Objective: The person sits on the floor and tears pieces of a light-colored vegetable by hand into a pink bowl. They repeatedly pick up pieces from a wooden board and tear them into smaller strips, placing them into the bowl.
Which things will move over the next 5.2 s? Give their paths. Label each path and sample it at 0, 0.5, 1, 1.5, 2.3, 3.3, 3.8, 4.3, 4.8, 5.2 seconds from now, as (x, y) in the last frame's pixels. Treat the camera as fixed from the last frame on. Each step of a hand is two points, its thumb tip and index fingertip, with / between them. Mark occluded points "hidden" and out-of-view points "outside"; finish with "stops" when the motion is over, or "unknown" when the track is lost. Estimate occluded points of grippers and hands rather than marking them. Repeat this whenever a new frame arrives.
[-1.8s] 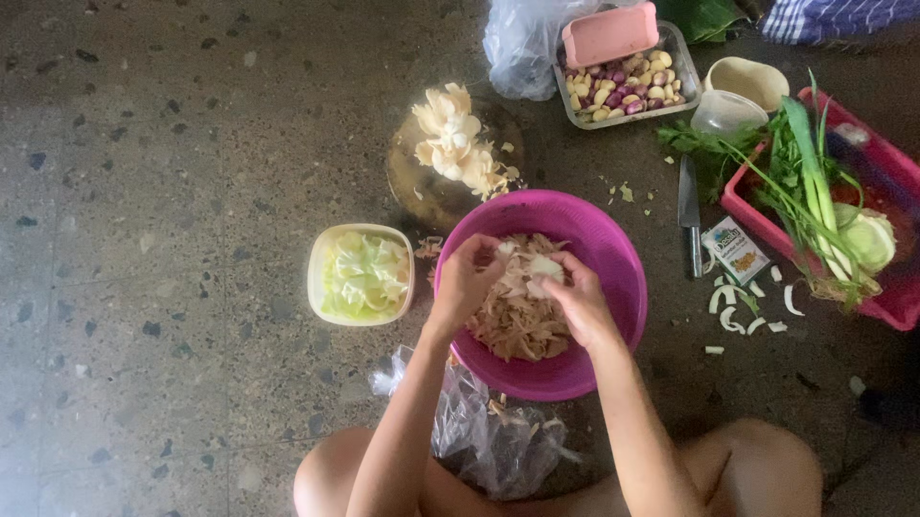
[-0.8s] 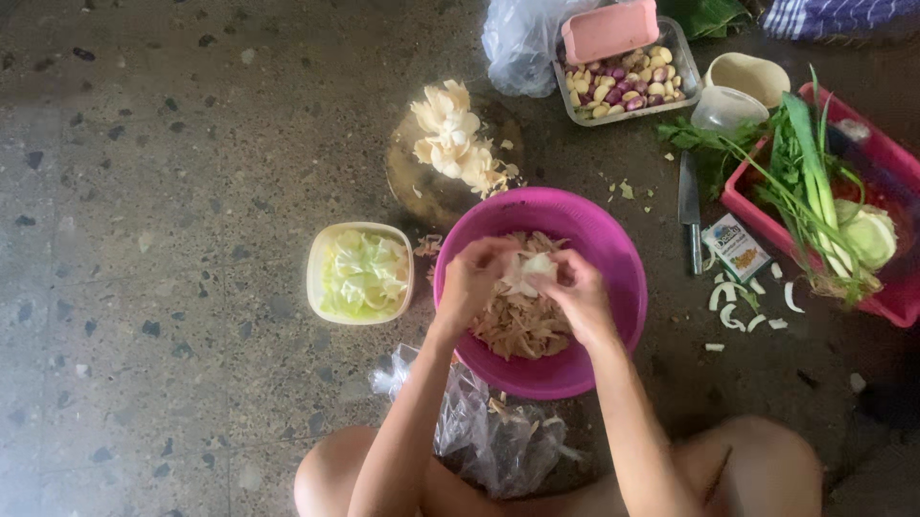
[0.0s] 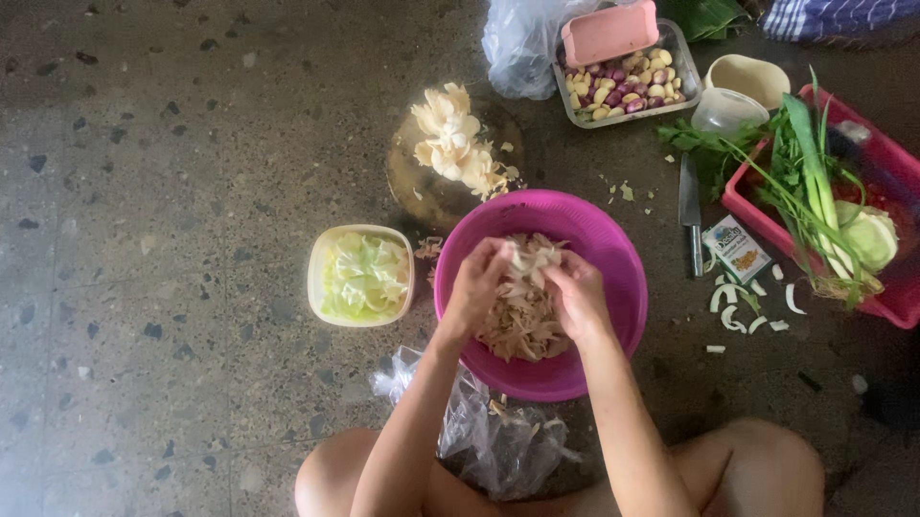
left hand: (516, 251)/(522, 252) (524, 274)/(520, 264) (519, 272)/(520, 244) (527, 281)/(518, 258) (514, 268)/(507, 262) (530, 271)/(538, 255) (531, 281)/(522, 265) (535, 279)/(535, 256) (520, 267)/(514, 253) (535, 278)/(525, 250)
right hand: (536, 266)/(540, 254) (516, 282)/(520, 273) (528, 273)/(541, 259) (523, 286)/(529, 262) (545, 268)/(549, 260) (525, 279)/(533, 268) (528, 280)/(534, 258) (527, 277)/(531, 261) (545, 275)/(548, 258) (528, 268)/(536, 250)

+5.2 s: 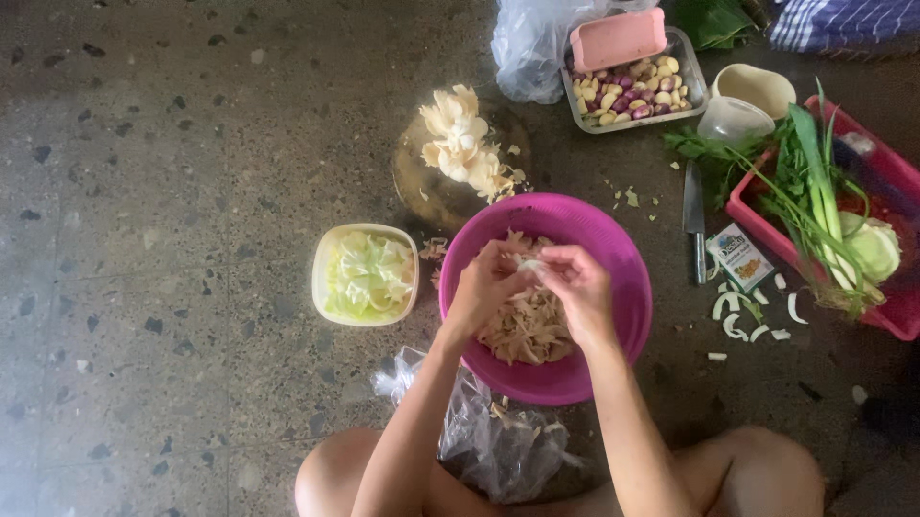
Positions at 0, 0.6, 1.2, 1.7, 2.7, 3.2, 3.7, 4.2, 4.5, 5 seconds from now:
white oyster mushroom piece: (529, 266) (504, 256) (507, 251) (511, 246) (523, 263) (527, 265) (528, 263) (527, 262) (519, 263) hidden
left hand: (540, 280)/(530, 252) (509, 277)/(521, 243) (517, 266)/(520, 240) (534, 261)/(519, 227) (542, 280)/(536, 267) (530, 284)/(525, 260) (521, 273)/(524, 256) (521, 277)/(516, 263) (518, 280)/(523, 264) (523, 266)/(512, 257)
right hand: (533, 269)/(541, 252) (529, 246)/(530, 231) (523, 171)/(520, 162) (535, 256)/(534, 248) (641, 241)/(649, 221) (550, 273)/(545, 254) (548, 272)/(546, 258) (535, 267)/(537, 263) (524, 274)/(526, 266) (496, 175)/(506, 160)

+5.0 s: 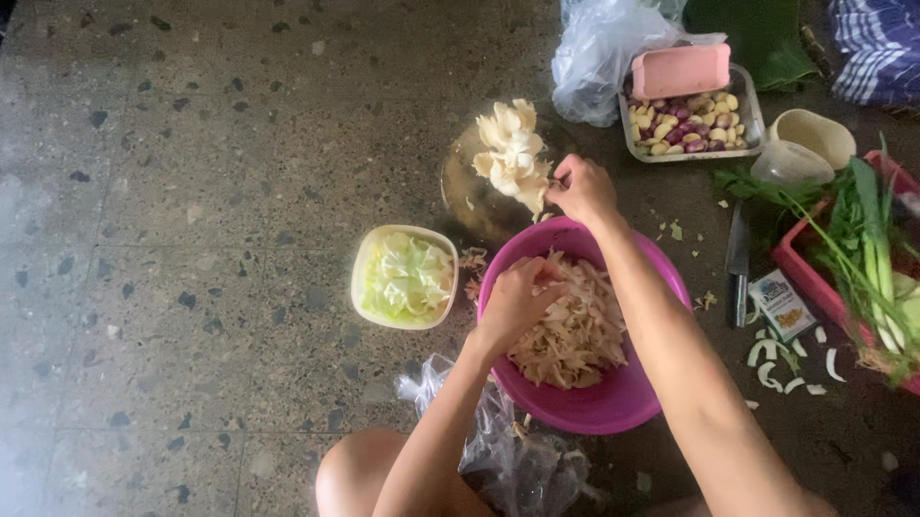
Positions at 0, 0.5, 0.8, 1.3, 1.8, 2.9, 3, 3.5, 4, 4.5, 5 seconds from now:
small oyster mushroom piece: (548, 187) (582, 204) (568, 274) (581, 280) (578, 286) hidden hidden hidden hidden hidden hidden
white oyster mushroom piece: hidden hidden hidden hidden hidden (520, 158) (511, 160) (551, 174) (571, 271) (596, 286) (579, 288)
left hand: (570, 289)/(559, 278) (571, 261)/(555, 239) (560, 269)/(563, 266) (473, 265)/(482, 252) (570, 298)/(573, 280) (562, 292)/(561, 282) (561, 290)/(562, 279) (504, 225)/(506, 221) (581, 282)/(576, 258) (592, 297)/(594, 286) (583, 272)/(578, 274)
right hand: (546, 192)/(557, 179) (579, 213)/(582, 186) (571, 289)/(569, 270) (585, 286)/(581, 270) (581, 292)/(586, 280) (518, 165)/(523, 139) (509, 168)/(513, 152) (556, 168)/(561, 168) (558, 290)/(566, 269) (574, 297)/(585, 285) (584, 282)/(590, 267)

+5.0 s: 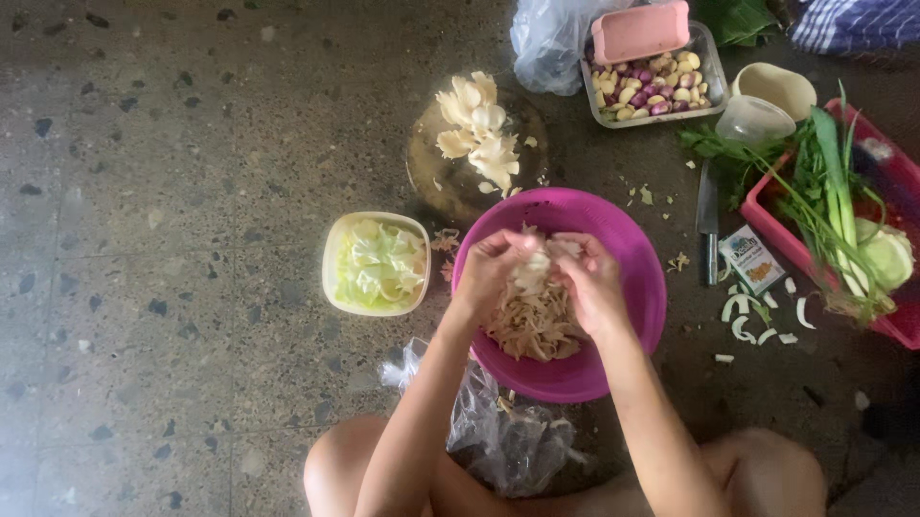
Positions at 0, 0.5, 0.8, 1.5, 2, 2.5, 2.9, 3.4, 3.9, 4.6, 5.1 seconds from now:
white oyster mushroom piece: (543, 258) (546, 252) (555, 258) (548, 257) (547, 253) (538, 253) (534, 265) (536, 245) (540, 255) (543, 265) (539, 280)
left hand: (543, 242)/(539, 245) (544, 242)/(537, 241) (488, 212)/(487, 220) (545, 280)/(541, 259) (556, 273)/(551, 257) (532, 263)/(530, 254) (537, 256)/(536, 219) (542, 253)/(536, 231) (539, 261)/(535, 249) (520, 231)/(524, 235) (429, 237)/(442, 202)
right hand: (549, 252)/(555, 237) (531, 265)/(532, 248) (550, 260)/(555, 251) (548, 285)/(549, 264) (559, 271)/(562, 252) (556, 258)/(555, 248) (541, 274)/(551, 252) (529, 262)/(544, 240) (531, 274)/(538, 255) (537, 246)/(548, 246) (521, 263)/(530, 256)

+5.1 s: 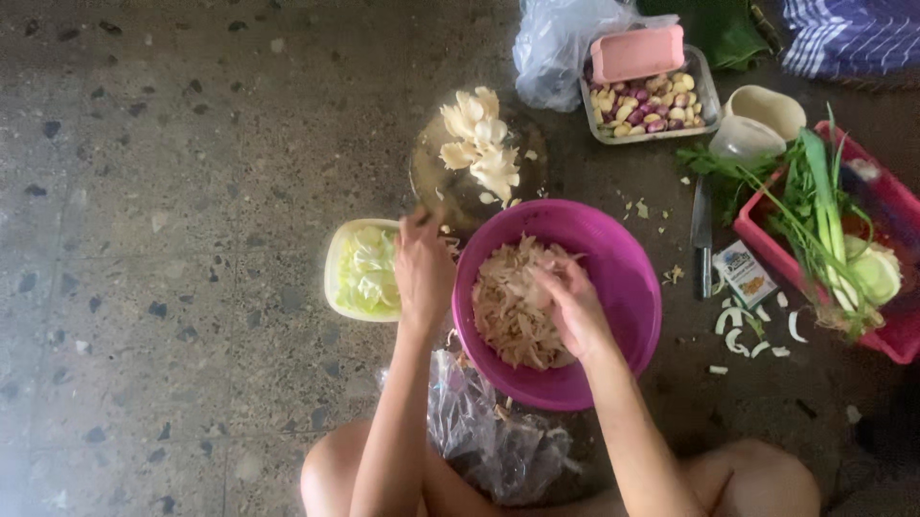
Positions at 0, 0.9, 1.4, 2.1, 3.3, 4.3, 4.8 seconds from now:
white oyster mushroom piece: (542, 287) (545, 271) (554, 271) (557, 268) (553, 269) hidden hidden
large oyster mushroom piece: (494, 171) (494, 171) (494, 171) (494, 171) (494, 171) (502, 158) (548, 270)
left hand: (434, 243)/(447, 209) (553, 279)/(550, 256) (549, 266)/(544, 251) (554, 254)/(548, 255) (555, 287)/(549, 268) (537, 251)/(536, 237) (569, 272)/(562, 254)
right hand: (525, 270)/(533, 264) (555, 277)/(557, 260) (560, 275)/(563, 261) (572, 278)/(568, 265) (557, 287)/(565, 266) (508, 158)/(509, 146) (549, 267)/(561, 249)

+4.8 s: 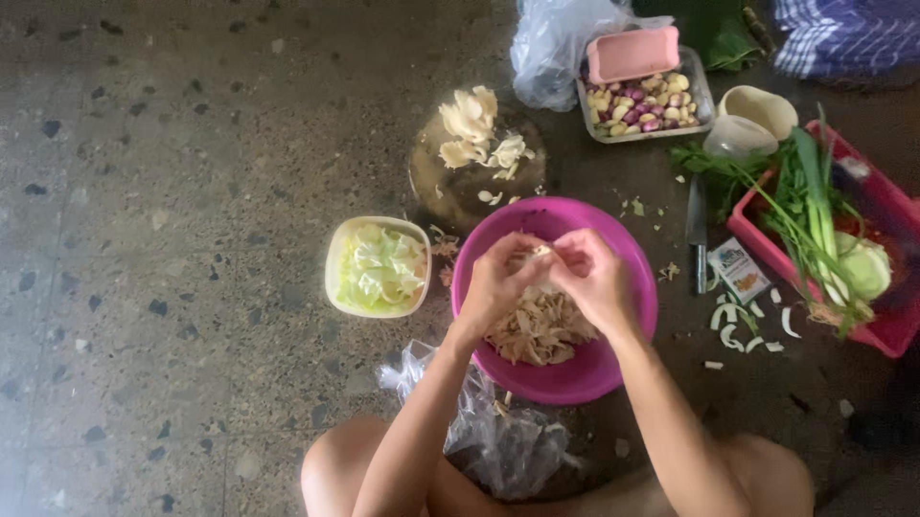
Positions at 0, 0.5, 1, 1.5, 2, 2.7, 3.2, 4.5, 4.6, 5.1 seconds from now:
large oyster mushroom piece: (542, 263) (546, 266) (539, 265) (542, 283) (536, 265) (522, 261) (529, 265) (520, 252) stops
left hand: (563, 266)/(556, 249) (553, 261)/(551, 250) (552, 267)/(550, 260) (536, 255)/(547, 261) (559, 292)/(551, 265) (543, 267)/(538, 255) (550, 275)/(541, 262) (543, 251)/(538, 235) (537, 249)/(537, 237) (547, 254)/(535, 248)
right hand: (544, 262)/(555, 245) (549, 266)/(544, 254) (536, 274)/(545, 279) (550, 282)/(554, 279) (553, 262)/(559, 258) (577, 267)/(573, 260) (562, 267)/(564, 258) (574, 279)/(577, 265) (561, 277)/(564, 263) (568, 274)/(571, 261)

